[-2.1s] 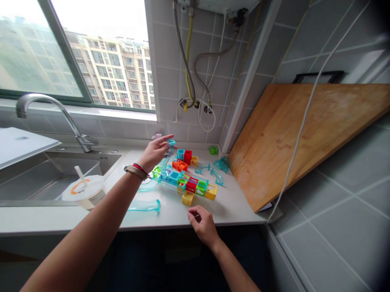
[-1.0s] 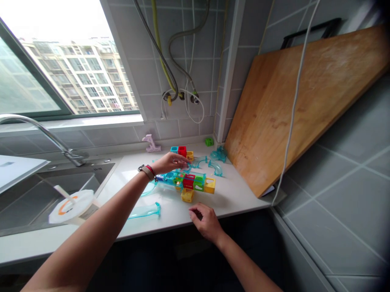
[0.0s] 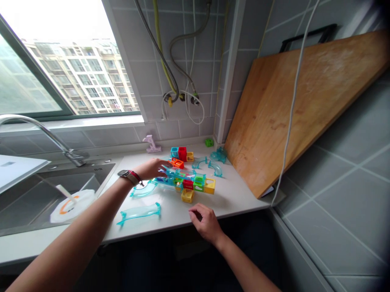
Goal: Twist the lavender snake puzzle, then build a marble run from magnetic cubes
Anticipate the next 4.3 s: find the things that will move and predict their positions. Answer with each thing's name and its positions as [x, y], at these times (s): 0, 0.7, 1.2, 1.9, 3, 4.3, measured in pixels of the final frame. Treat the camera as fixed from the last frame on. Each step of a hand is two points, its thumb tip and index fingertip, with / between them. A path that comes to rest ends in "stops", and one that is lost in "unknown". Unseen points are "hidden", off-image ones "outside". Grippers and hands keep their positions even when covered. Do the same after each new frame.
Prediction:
translucent teal wavy track piece: [178, 174] [174, 176] [191, 198] [190, 194] [191, 182] [201, 197]
left hand: [169, 178]/[174, 168] [162, 178]/[167, 168] [180, 181]/[196, 182] [189, 203]/[181, 194] [187, 201]/[182, 194] [185, 202]/[182, 196]
right hand: [192, 214]/[189, 215] [192, 210]/[190, 210] [190, 199]/[191, 199] [184, 184]/[194, 177] [189, 175]/[197, 168] [207, 205]/[210, 206]

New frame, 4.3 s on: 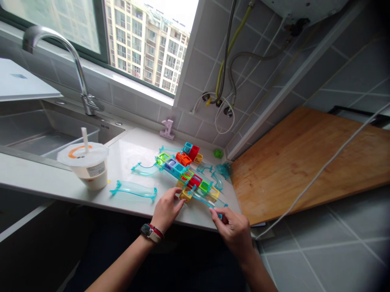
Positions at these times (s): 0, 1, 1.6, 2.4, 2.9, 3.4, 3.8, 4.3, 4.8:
translucent teal wavy track piece: [206, 202] [203, 216] [237, 201] [223, 194] stops
yellow magnetic cube: [186, 195] [186, 195] [186, 195] [184, 193] [184, 194] [184, 199] [173, 168] stops
left hand: [184, 199]/[183, 192] [189, 200]/[182, 195] [185, 200]/[183, 191] [184, 201]/[180, 195] [185, 201]/[180, 197] [181, 207]/[182, 202] [174, 179]/[169, 171] [178, 173]/[172, 168] [178, 177]/[171, 166]
right hand: [213, 213]/[213, 215] [221, 227]/[222, 230] [239, 216]/[237, 221] [224, 202]/[226, 208] [191, 210]/[189, 203] [192, 206]/[189, 196] [191, 206]/[189, 199] [192, 207]/[190, 201] [192, 207]/[190, 202]

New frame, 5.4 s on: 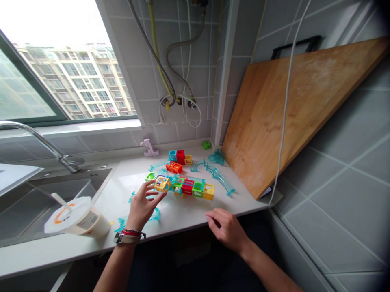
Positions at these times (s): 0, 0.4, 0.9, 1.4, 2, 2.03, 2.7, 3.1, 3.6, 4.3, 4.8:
translucent teal wavy track piece: [223, 181] [223, 181] [219, 175] [179, 165] [165, 173] stops
left hand: [166, 193]/[157, 182] [162, 188]/[156, 181] [158, 187]/[156, 184] [157, 188]/[157, 184] [156, 188]/[156, 185] [156, 188]/[156, 185] [166, 189]/[155, 180] stops
right hand: [210, 217]/[204, 217] [228, 184]/[227, 180] [224, 184]/[227, 179] [189, 160]/[177, 156] [174, 161]/[162, 166] [174, 161]/[162, 166] [174, 163]/[162, 164] [181, 155]/[174, 143] [190, 160]/[189, 156] [184, 157]/[181, 152] [185, 157]/[185, 157]

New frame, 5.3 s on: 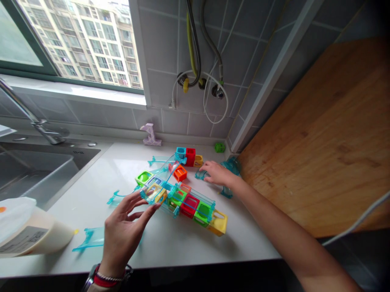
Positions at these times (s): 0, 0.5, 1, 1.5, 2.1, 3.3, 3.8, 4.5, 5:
translucent teal wavy track piece: [165, 177] [165, 177] [165, 177] [161, 177] [160, 173] [145, 165] [224, 193] [252, 207] [249, 206]
yellow magnetic cube: [156, 194] [157, 195] [156, 193] [154, 193] [154, 195] [141, 188] [203, 207] [242, 223] [240, 222]
orange magnetic cube pair: [178, 171] [178, 171] [178, 172] [185, 173] [190, 172] [197, 173] stops
left hand: [158, 207]/[144, 194] [157, 205]/[144, 192] [158, 208]/[141, 192] [155, 207]/[139, 192] [152, 203]/[139, 191] [138, 192]/[131, 179] [208, 213]/[202, 186] [135, 223]/[140, 208] [160, 184]/[157, 177]
right hand: [205, 179]/[200, 172] [189, 170]/[187, 166] [176, 169]/[180, 167] [178, 174]/[180, 170] [187, 171]/[185, 168] [179, 211]/[181, 179] [238, 184]/[226, 177] [245, 199]/[243, 201] [265, 220]/[267, 208]

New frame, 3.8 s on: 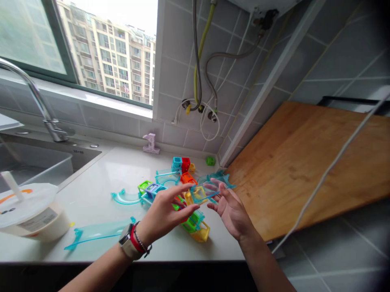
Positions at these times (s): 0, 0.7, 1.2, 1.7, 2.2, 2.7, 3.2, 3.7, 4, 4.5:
translucent teal wavy track piece: [210, 190] [235, 214] [230, 213] stops
yellow magnetic cube: [196, 195] [224, 224] [221, 224] stops
long multicolored magnetic cube assembly: [178, 206] [178, 206] [175, 204] [175, 202] [172, 201] [172, 201] [172, 200] [176, 204] stops
left hand: [198, 206]/[195, 187] [140, 211]/[142, 202] [158, 186]/[154, 181] [157, 174]/[154, 175] [156, 171]/[154, 172] [153, 173]/[152, 173] [154, 175]/[152, 173] [153, 175]/[153, 174] [154, 174]/[154, 174] [156, 173]/[156, 173]
right hand: [221, 186]/[213, 182] [228, 205]/[226, 208] [242, 223]/[245, 214] [189, 226]/[190, 200] [187, 222]/[186, 197] [185, 220]/[185, 196] [182, 219]/[182, 194] [158, 257]/[158, 259] [154, 215]/[154, 217] [158, 204]/[154, 208]

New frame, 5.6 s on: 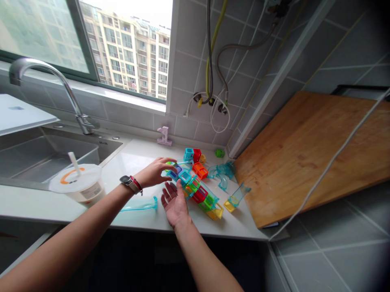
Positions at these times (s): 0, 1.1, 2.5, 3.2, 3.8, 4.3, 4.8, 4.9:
left hand: [171, 178]/[176, 174] [171, 178]/[174, 175] [166, 181]/[168, 175] [166, 181]/[169, 170] [168, 184]/[168, 178] [168, 184]/[168, 177] [167, 184]/[167, 170] [167, 185]/[167, 170]
right hand: [180, 180]/[172, 183] [201, 200]/[199, 180] [201, 195]/[193, 174] [199, 193]/[191, 174] [192, 196]/[190, 175] [194, 196]/[190, 175] stops

